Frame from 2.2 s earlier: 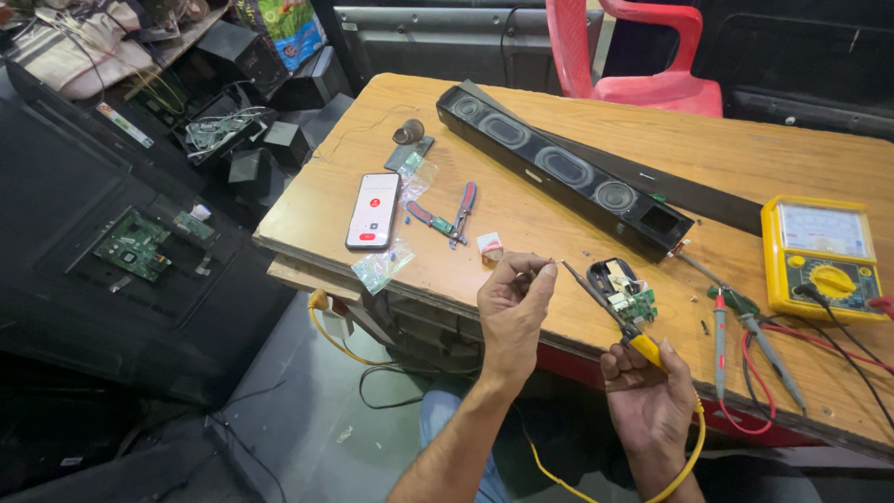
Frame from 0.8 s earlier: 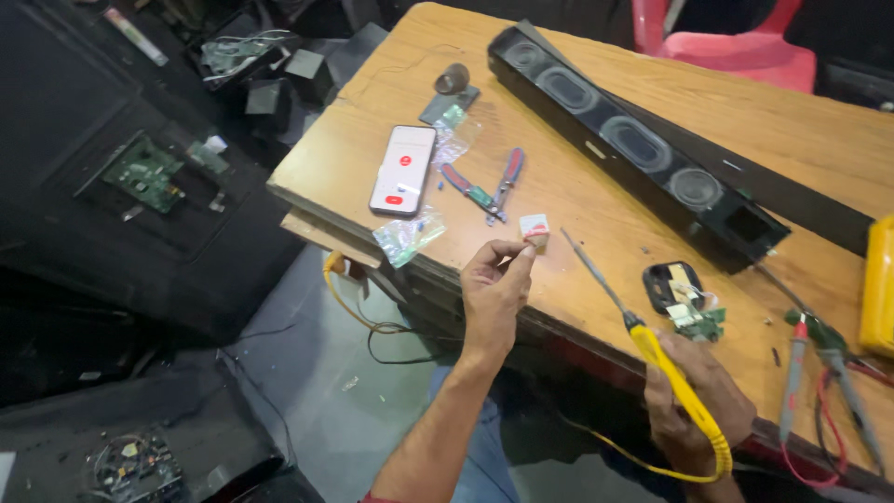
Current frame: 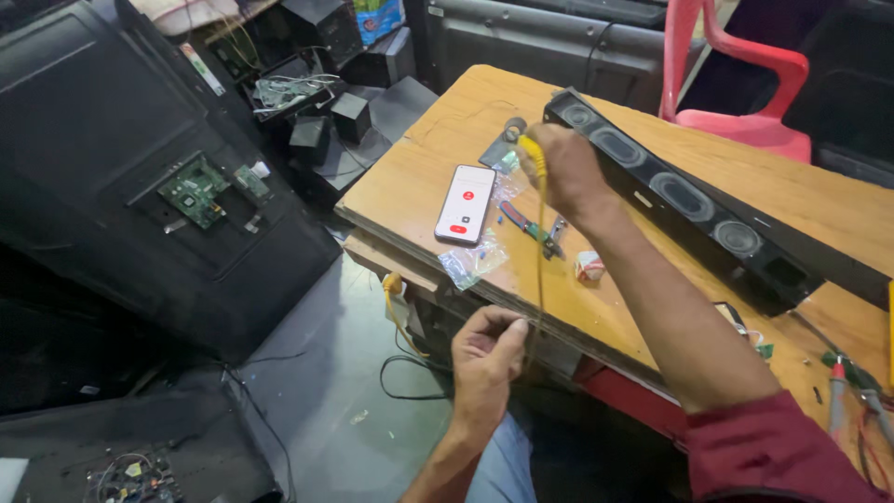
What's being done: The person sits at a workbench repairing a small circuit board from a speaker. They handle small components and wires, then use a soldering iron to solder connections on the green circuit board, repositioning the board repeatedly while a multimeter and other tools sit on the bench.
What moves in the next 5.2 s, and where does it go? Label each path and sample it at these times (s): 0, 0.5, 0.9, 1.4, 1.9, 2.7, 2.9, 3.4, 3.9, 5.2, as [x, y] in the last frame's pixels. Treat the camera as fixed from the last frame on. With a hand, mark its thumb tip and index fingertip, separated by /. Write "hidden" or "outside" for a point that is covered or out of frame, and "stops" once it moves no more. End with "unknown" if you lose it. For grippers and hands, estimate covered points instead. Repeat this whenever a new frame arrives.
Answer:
yellow soldering iron: [529, 147] [511, 158] stops
small component with yellow wire: [522, 321] [574, 320] [673, 350] [751, 382] [747, 405] [691, 330] [692, 329] [694, 331] [694, 331] [679, 303]
small metal blade: hidden hidden hidden hidden hidden [888, 412] [880, 409] hidden hidden [698, 301]
left hand: [522, 324]/[520, 322] [575, 321]/[575, 319] [674, 348]/[671, 350] [743, 380]/[740, 380] [742, 405]/[736, 405] [688, 331]/[685, 331] [689, 330]/[685, 331] [690, 332]/[689, 331] [690, 331]/[692, 330] [671, 308]/[676, 304]
right hand: [518, 154]/[526, 143] [613, 244]/[611, 244] [695, 360]/[689, 352] [771, 391]/[762, 394] [784, 431]/[794, 421] outside outside/[892, 413] [885, 429]/[861, 402] [890, 427]/[867, 417] [700, 312]/[704, 300]

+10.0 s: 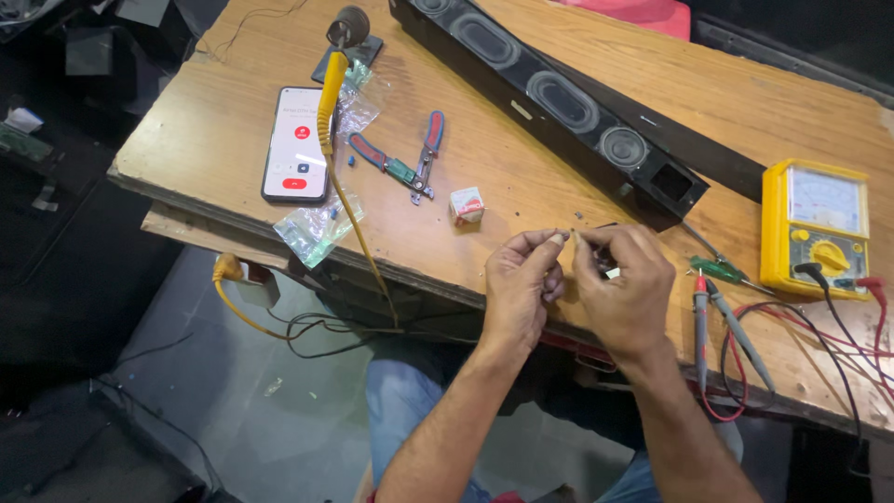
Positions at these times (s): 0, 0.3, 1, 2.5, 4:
small component with yellow wire: [564, 235] [564, 235] [564, 235] [566, 237] [579, 246]
small metal blade: [574, 233] [571, 236] [569, 237] [596, 228] [584, 242]
left hand: [558, 237]/[560, 235] [558, 237]/[563, 235] [557, 234]/[565, 233] [557, 237]/[567, 239] [574, 250]/[587, 242]
right hand: [577, 241]/[584, 236] [577, 244]/[583, 238] [577, 242]/[584, 236] [598, 237]/[603, 230] [590, 244]/[595, 236]

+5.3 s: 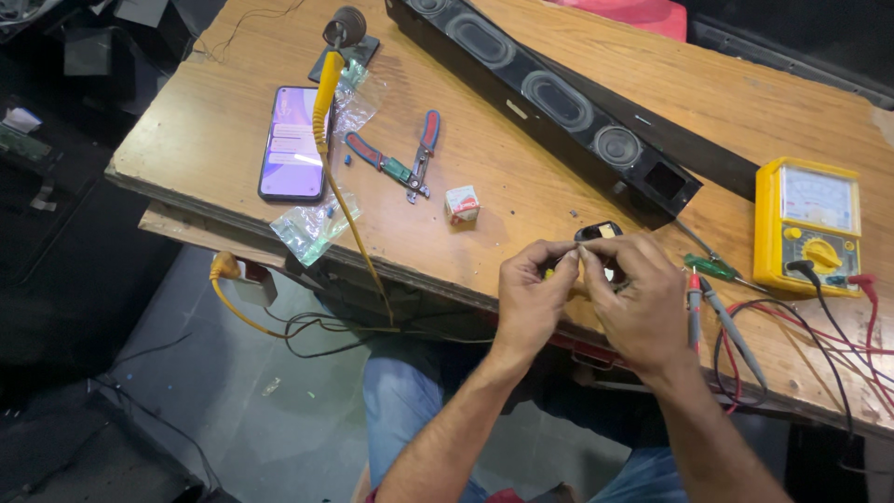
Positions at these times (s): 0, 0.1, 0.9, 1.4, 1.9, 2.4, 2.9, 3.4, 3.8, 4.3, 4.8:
small component with yellow wire: [577, 249] [578, 249] [575, 247] [576, 246] [578, 247] [580, 248] [577, 250] [576, 249] [577, 249] [571, 241] [554, 235]
small metal blade: [581, 247] [590, 243] [579, 244] [599, 242] [593, 250] [586, 250] [588, 244] [580, 246] [591, 243] [594, 219] [565, 192]
left hand: [576, 253]/[585, 248] [577, 253]/[585, 246] [571, 252]/[581, 245] [572, 251]/[584, 245] [573, 252]/[582, 247] [579, 255]/[586, 245] [575, 252]/[584, 248] [573, 253]/[581, 248] [573, 254]/[581, 249] [561, 246]/[574, 240] [545, 239]/[560, 232]
right hand: [588, 256]/[591, 246] [590, 252]/[595, 243] [587, 251]/[592, 242] [606, 250]/[609, 239] [601, 260]/[604, 247] [590, 260]/[595, 248] [592, 251]/[596, 243] [588, 252]/[594, 243] [591, 250]/[596, 242] [598, 223]/[602, 215] [581, 229]/[578, 211]

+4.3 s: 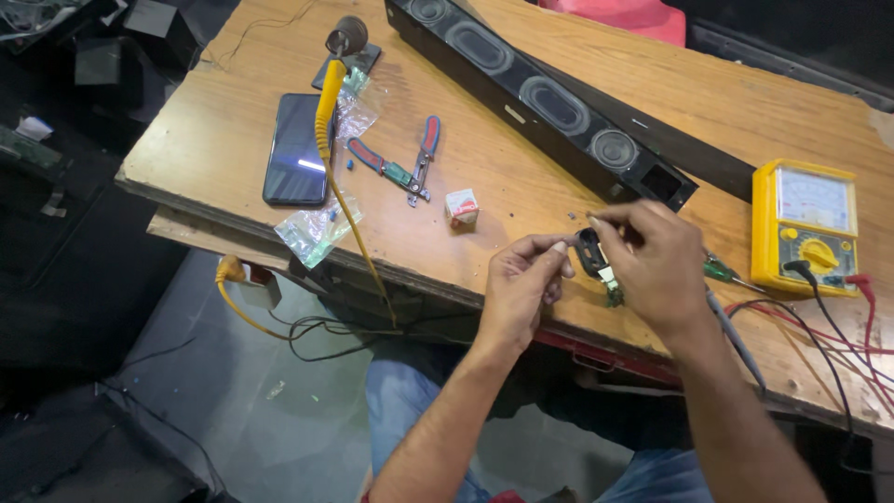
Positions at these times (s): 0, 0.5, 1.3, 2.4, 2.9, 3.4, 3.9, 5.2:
yellow soldering iron: [334, 77] [334, 77] [334, 77] [334, 77] [334, 77] [334, 77] [328, 71] [602, 318]
small component with yellow wire: [568, 243] [552, 237] [546, 255] [461, 213] [453, 211] [448, 217] [350, 275] [487, 240]
small metal blade: [591, 221] [568, 190] stops
left hand: [559, 247]/[572, 241] [543, 241]/[558, 234] [540, 258]/[542, 255] [453, 209]/[460, 199] [450, 197]/[454, 190] [438, 218]/[439, 216] [352, 282]/[350, 282] [480, 242]/[480, 236]
right hand: [595, 225]/[599, 216] [578, 230]/[575, 213] [560, 262]/[556, 246] [480, 212]/[485, 204] [483, 219]/[493, 216] [491, 188]/[500, 165] [338, 105]/[316, 76] [627, 327]/[623, 320]

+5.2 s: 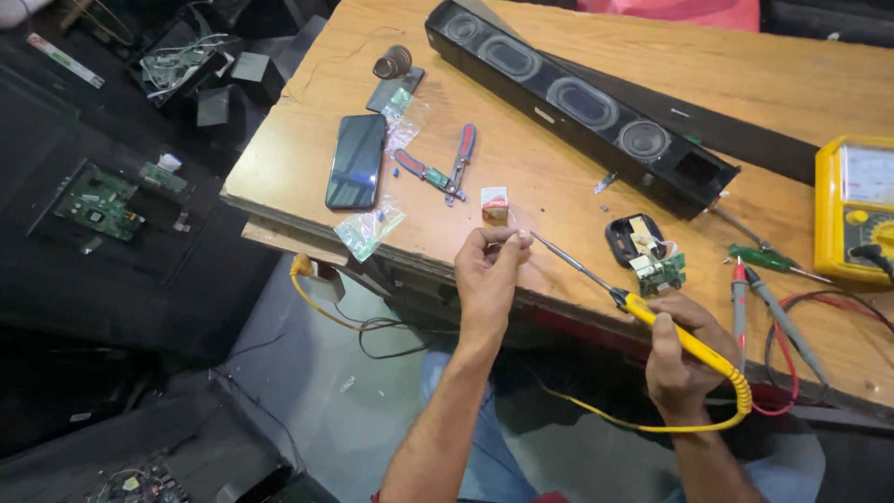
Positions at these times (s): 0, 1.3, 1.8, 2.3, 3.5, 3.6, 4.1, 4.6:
yellow soldering iron: [641, 309] [634, 309] [631, 312] [623, 314] [624, 315] [627, 314] [620, 313] [691, 317]
right hand: [666, 317]/[662, 310] [654, 314]/[650, 304] [649, 320]/[651, 307] [638, 321]/[641, 307] [637, 322]/[642, 312] [638, 322]/[644, 310] [632, 319]/[638, 309] [699, 335]/[708, 317]

